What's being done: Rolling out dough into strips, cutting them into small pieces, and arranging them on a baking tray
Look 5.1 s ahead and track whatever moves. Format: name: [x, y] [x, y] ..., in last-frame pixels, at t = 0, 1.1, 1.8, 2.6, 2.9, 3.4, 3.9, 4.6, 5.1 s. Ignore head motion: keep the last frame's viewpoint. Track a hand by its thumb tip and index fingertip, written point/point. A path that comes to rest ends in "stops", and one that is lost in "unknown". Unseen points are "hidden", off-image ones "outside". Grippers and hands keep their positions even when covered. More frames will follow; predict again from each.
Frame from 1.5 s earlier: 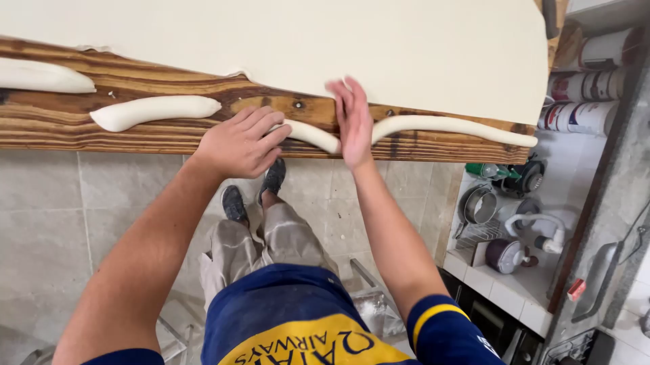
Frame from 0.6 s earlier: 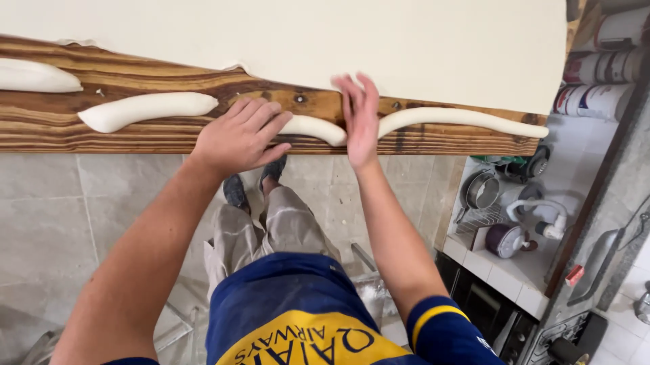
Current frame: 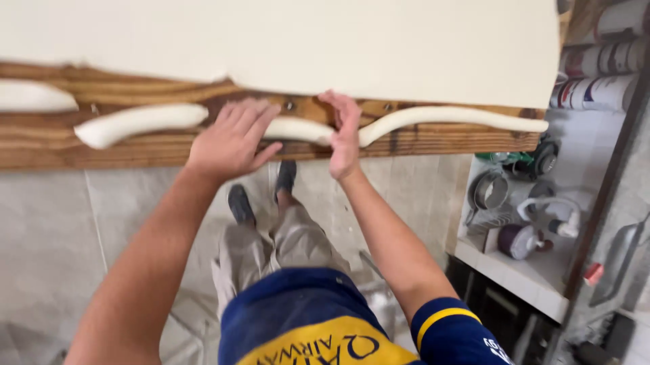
long dough rope: [447, 115] [445, 117] [445, 117] [450, 122] [449, 121] [444, 121] [450, 117] [473, 114] [493, 119]
short dough log: [289, 128] [231, 123] [243, 125] stops
left hand: [282, 146]/[278, 107] [353, 148]/[357, 124] [365, 130]/[364, 111] [419, 135]/[416, 121] [425, 141]/[420, 127] [421, 131]/[421, 116] [412, 131]/[412, 111] [407, 132]/[408, 106] [403, 133]/[398, 105]
right hand: [328, 133]/[338, 94] [390, 162]/[398, 136] [366, 142]/[426, 132] [432, 117]/[438, 85] [457, 92]/[445, 69] [439, 101]/[446, 68] [441, 100]/[445, 67] [456, 113]/[456, 79] [441, 138]/[444, 103]

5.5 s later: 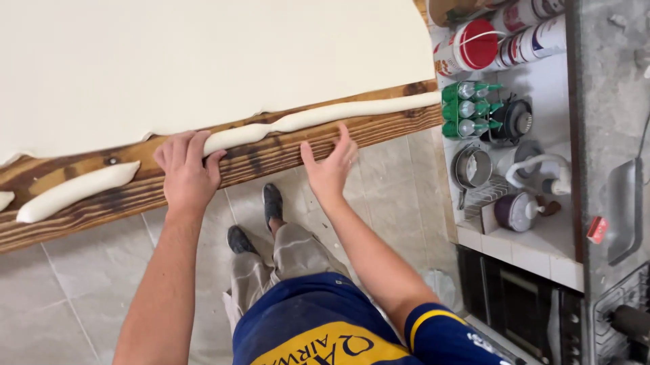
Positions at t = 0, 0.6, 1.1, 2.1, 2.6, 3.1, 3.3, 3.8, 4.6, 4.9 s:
long dough rope: [340, 111] [344, 110] [350, 104] [364, 104] [380, 107] [374, 113] [373, 105] [374, 102] [366, 85] [374, 87]
left hand: [226, 148]/[207, 132] [224, 155]/[220, 138] [218, 147]/[209, 132] [223, 154]/[208, 134] [347, 143]/[332, 107] [334, 125]/[336, 125] [328, 123]/[330, 124] [335, 125]/[334, 119] [333, 114]/[330, 102] [333, 121]/[330, 108]
right hand: [295, 143]/[337, 121] [264, 87]/[258, 63] [255, 137]/[254, 109] [316, 126]/[345, 107] [361, 97]/[348, 75] [348, 118]/[343, 91] [340, 101]/[340, 71] [344, 107]/[336, 84] [330, 91]/[341, 49] [344, 105]/[347, 69]

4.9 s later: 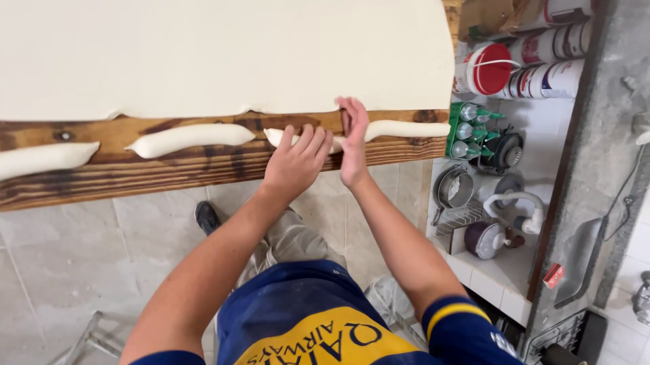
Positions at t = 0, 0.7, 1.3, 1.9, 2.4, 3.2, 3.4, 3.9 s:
long dough rope: [380, 128] [394, 135] [411, 135] [404, 134] [416, 134] [361, 127] [365, 133] [370, 136]
left hand: [327, 151]/[327, 134] [317, 151]/[319, 135] [365, 151]/[374, 126] [357, 148]/[365, 124] [389, 150]/[398, 124] [406, 150]/[410, 134] [406, 151]/[403, 145] [415, 170]/[416, 142]
right hand: [343, 140]/[355, 97] [333, 163]/[345, 132] [375, 169]/[414, 149] [349, 146]/[412, 145] [450, 98]/[448, 77] [422, 119]/[428, 96] [419, 138]/[434, 103] [423, 125]/[438, 97]

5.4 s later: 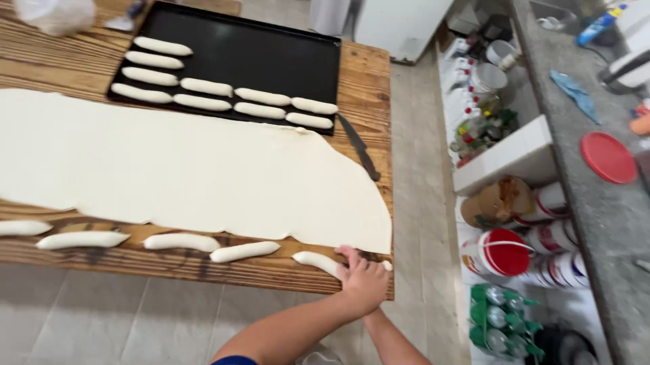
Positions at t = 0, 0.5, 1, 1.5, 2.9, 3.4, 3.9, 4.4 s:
small dough stub: [386, 266] [386, 259] [393, 254] [202, 331] outside outside stops
left hand: [337, 267]/[338, 250] [382, 262]/[384, 258] [388, 266]/[391, 252] [218, 318]/[221, 317] outside outside outside outside

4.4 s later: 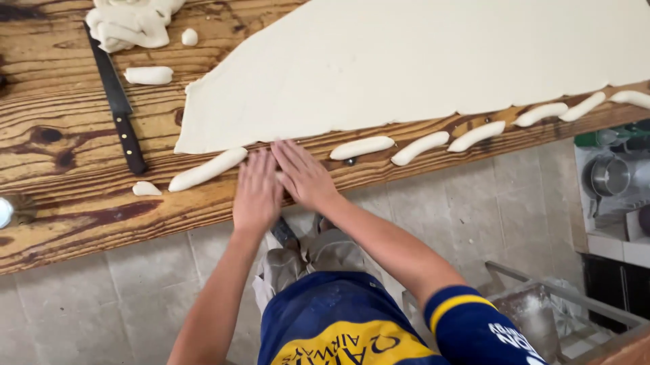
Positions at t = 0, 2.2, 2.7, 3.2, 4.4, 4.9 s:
short dough log: [276, 177] hidden hidden outside stops
short dough log: [208, 169] hidden hidden hidden [228, 170] [224, 169]

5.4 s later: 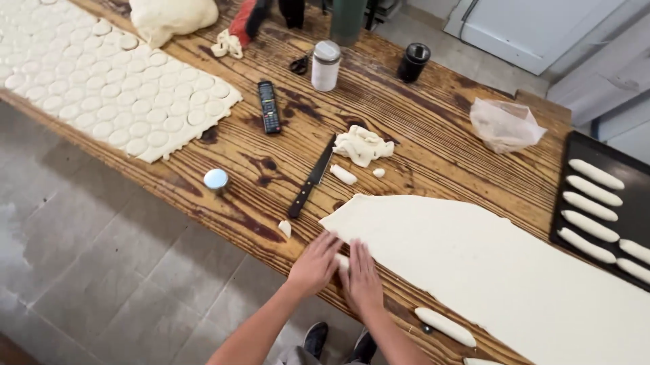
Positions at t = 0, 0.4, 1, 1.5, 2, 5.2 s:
left hand: [340, 260]/[340, 238] [357, 286]/[352, 250] [353, 253]/[348, 226] [329, 270]/[325, 250] [339, 245]/[336, 219] unknown
right hand: [339, 270]/[352, 245] [342, 273]/[354, 249] [349, 257]/[360, 234] [355, 278]/[365, 263] [343, 259]/[358, 235] unknown

